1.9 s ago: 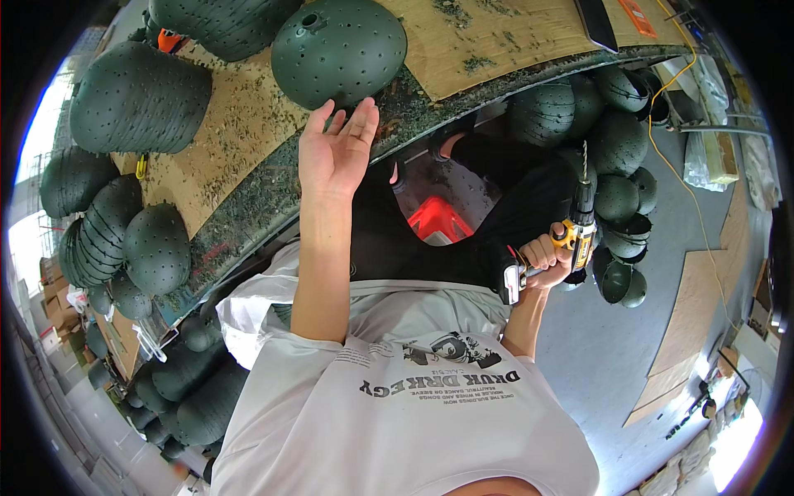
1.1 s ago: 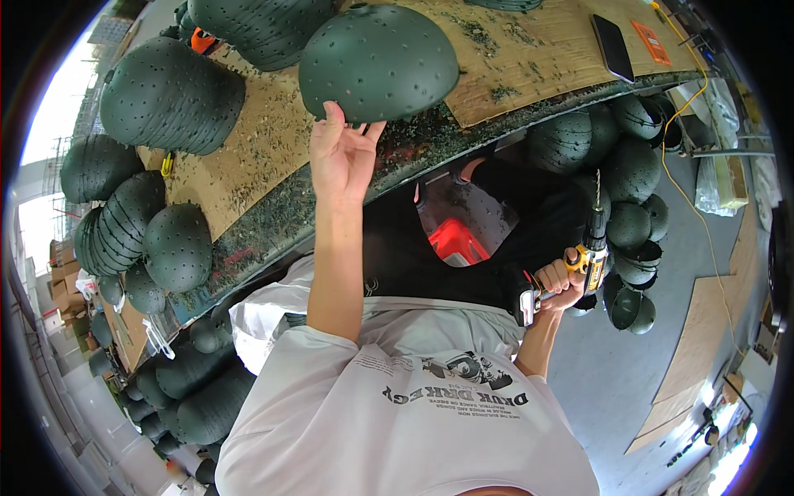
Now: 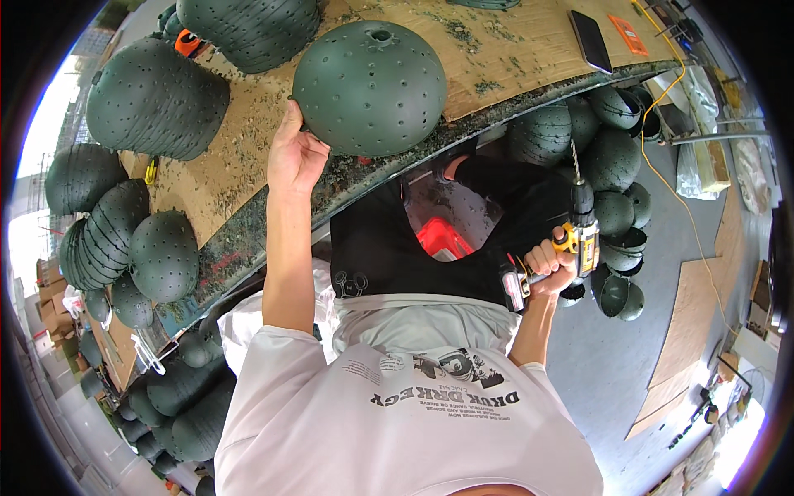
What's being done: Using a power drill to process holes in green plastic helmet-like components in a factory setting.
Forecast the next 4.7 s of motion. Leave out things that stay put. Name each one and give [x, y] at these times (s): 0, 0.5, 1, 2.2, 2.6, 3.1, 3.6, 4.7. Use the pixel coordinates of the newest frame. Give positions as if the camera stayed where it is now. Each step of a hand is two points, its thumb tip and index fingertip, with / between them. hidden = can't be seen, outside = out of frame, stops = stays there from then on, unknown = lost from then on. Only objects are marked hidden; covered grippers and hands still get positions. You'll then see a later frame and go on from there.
yellow and black cordless drill: [582, 238] [547, 48] [524, 51] [473, 44] [493, 45] [525, 44] [539, 39] [551, 47]
green perforated plastic dome: [368, 88] [303, 100] outside outside outside outside outside hidden
green perforated plastic dome: [127, 211] [127, 211] [127, 211] [127, 211] [127, 211] [127, 211] [111, 226] [201, 155]
left hand: [286, 102]/[311, 92] [224, 145]/[240, 130] unknown
right hand: [563, 255]/[561, 235] [506, 66]/[508, 71] [493, 72]/[495, 56] [449, 79]/[463, 62] [462, 77]/[469, 54] [490, 67]/[490, 64] [501, 59]/[496, 39] [509, 61]/[506, 41]

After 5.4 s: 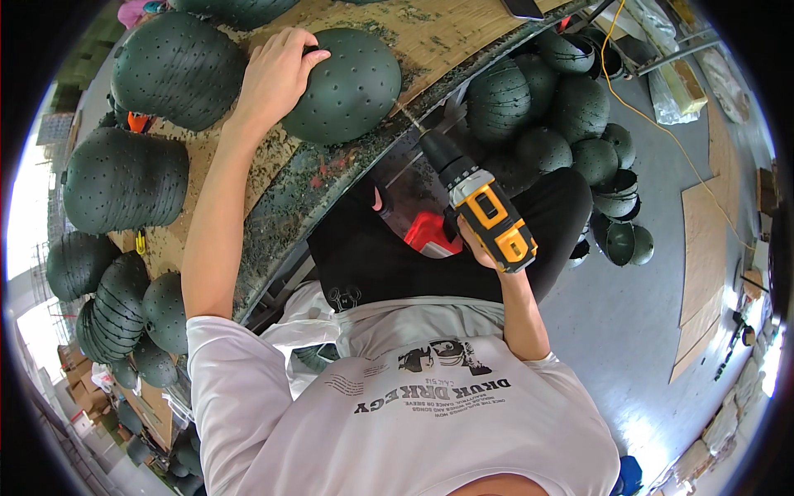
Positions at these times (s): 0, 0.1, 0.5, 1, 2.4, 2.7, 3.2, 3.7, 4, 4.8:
yellow and black cordless drill: [484, 208] [474, 218] [461, 216] [461, 218] [444, 221] [418, 191] [441, 211] [528, 198] [528, 145] [492, 87]
left hand: [322, 50]/[308, 40] [322, 51]/[307, 41] [341, 64]/[305, 32] [344, 67]/[304, 29] [340, 66]/[307, 26] [342, 67]/[309, 30] [343, 67]/[310, 26] [375, 110]/[302, 67] [380, 118]/[307, 74] [381, 118]/[322, 67]
right hand: [460, 221]/[464, 208] [450, 227]/[457, 210] [438, 224]/[446, 204] [438, 225]/[445, 209] [434, 225]/[447, 209] [421, 208]/[428, 187] [433, 223]/[443, 205] [507, 221]/[502, 203] [504, 191]/[495, 168] [485, 152]/[469, 119]

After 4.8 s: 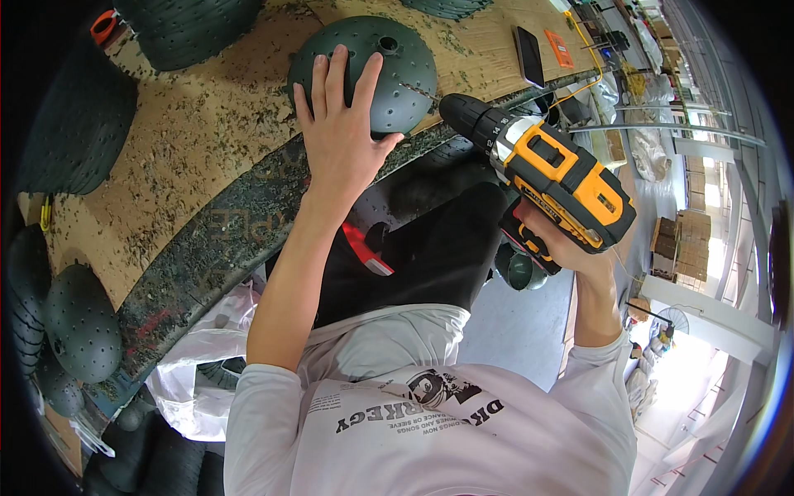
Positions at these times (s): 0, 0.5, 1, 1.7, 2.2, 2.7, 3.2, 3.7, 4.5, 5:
yellow and black cordless drill: [552, 167] [563, 138] [484, 106] [598, 228] [589, 258] [577, 232] [564, 178] [565, 169] [528, 124] [536, 231]
green perforated plastic dome: [363, 77] [360, 77] [362, 77] [375, 80] [376, 91] [365, 97] [367, 93] [365, 92] [367, 89] [378, 96]
left hand: [396, 133]/[383, 58] [398, 133]/[386, 59] [396, 128]/[383, 58] [402, 74]/[365, 32] [380, 45]/[374, 27] [367, 72]/[366, 35] [390, 130]/[325, 53] [392, 128]/[328, 53] [395, 125]/[329, 51] [407, 100]/[336, 23]
right hand: [521, 211]/[524, 183] [552, 190]/[545, 160] [512, 154]/[503, 105] [577, 261]/[582, 241] [566, 284]/[572, 266] [552, 263]/[556, 244] [544, 217]/[542, 197] [550, 215]/[542, 189] [543, 180]/[534, 127] [503, 244]/[499, 225]

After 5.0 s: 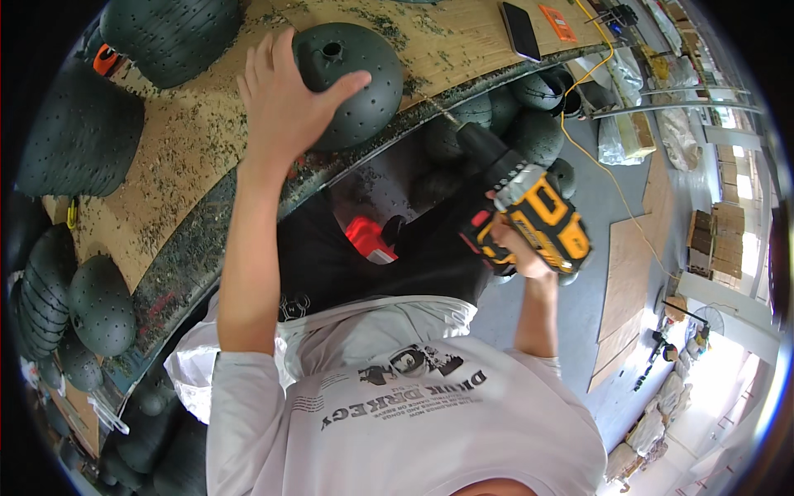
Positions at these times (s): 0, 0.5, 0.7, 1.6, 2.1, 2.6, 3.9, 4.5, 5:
yellow and black cordless drill: [536, 211] [461, 214] [457, 213] [454, 221] [447, 208] [509, 238] [543, 130] [533, 119] [542, 118]
green perforated plastic dome: [339, 86] [337, 87] [336, 88] [343, 88] [339, 88] [339, 80] [318, 94] stops
left hand: [366, 85]/[290, 28] [355, 77]/[314, 23] [351, 78]/[312, 25] [363, 77]/[318, 26] [367, 70]/[320, 26] [325, 43]/[314, 31] [347, 115]/[317, 34] [346, 117]/[315, 40] [346, 115]/[310, 37]
right hand: [500, 227]/[493, 206] [432, 235]/[430, 221] [427, 233]/[426, 222] [424, 235]/[424, 221] [422, 227]/[421, 214] [480, 253]/[478, 229] [520, 184]/[513, 174] [520, 164]/[502, 131] [525, 166]/[508, 136]

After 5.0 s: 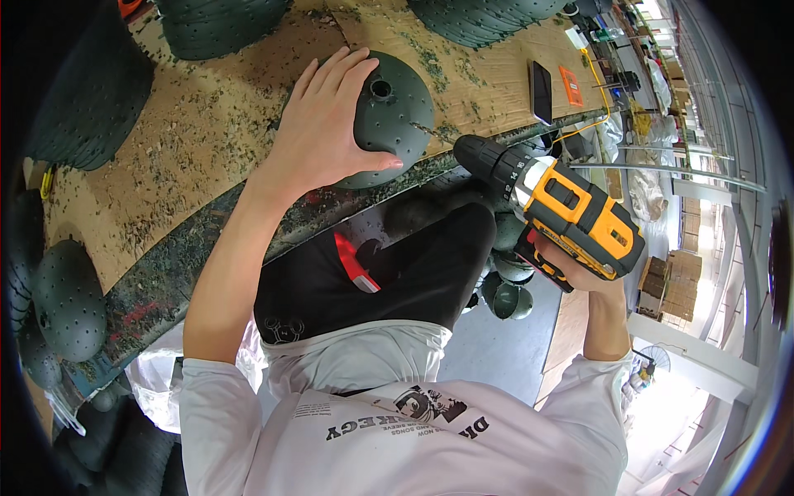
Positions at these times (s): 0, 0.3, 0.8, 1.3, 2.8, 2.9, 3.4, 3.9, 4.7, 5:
yellow and black cordless drill: [569, 207] [575, 209] [538, 178] [523, 256] [465, 240] [436, 213] [485, 260] [487, 286] [428, 292] [428, 292]
green perforated plastic dome: [367, 119] [367, 116] [375, 119] [378, 123] [383, 128] [378, 123] [372, 122] [371, 112] [393, 132] [390, 127]
left hand: [387, 150]/[380, 58] [386, 150]/[379, 60] [383, 150]/[384, 63] [399, 124]/[381, 54] [398, 118]/[370, 56] [398, 118]/[373, 56] [390, 104]/[365, 51] [377, 54]/[366, 34] [412, 92]/[394, 73] [411, 92]/[398, 67]
right hand: [543, 242]/[540, 217] [556, 239]/[550, 220] [536, 226]/[535, 183] [491, 279]/[489, 269] [435, 251]/[435, 244] [423, 239]/[424, 229] [459, 274]/[459, 265] [459, 302]/[456, 287] [414, 300]/[420, 283] [411, 295]/[422, 278]

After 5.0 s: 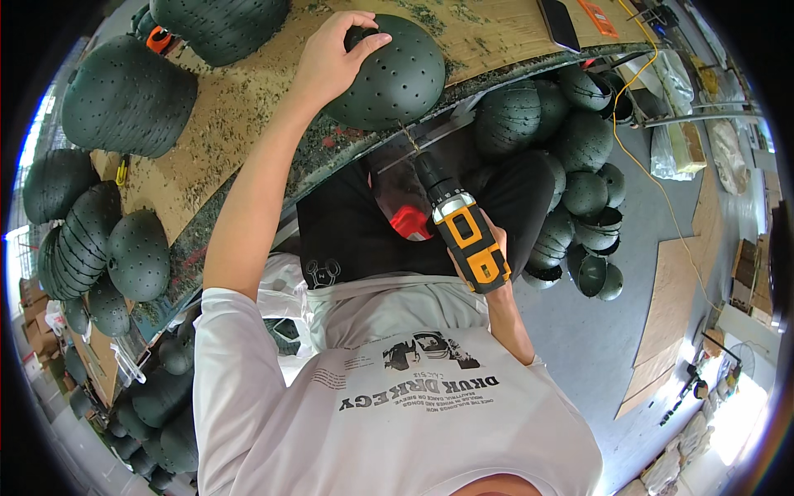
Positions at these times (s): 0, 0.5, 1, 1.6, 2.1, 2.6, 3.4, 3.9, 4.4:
yellow and black cordless drill: [465, 233] [461, 235] [455, 239] [449, 235] [446, 228] stops
right hand: [447, 237]/[457, 217] [447, 234]/[456, 221] [443, 235]/[451, 225] [436, 229]/[447, 221] [431, 231]/[444, 221] [427, 231]/[438, 215] [425, 236]/[434, 211] [425, 243]/[431, 216] [426, 244]/[430, 221]

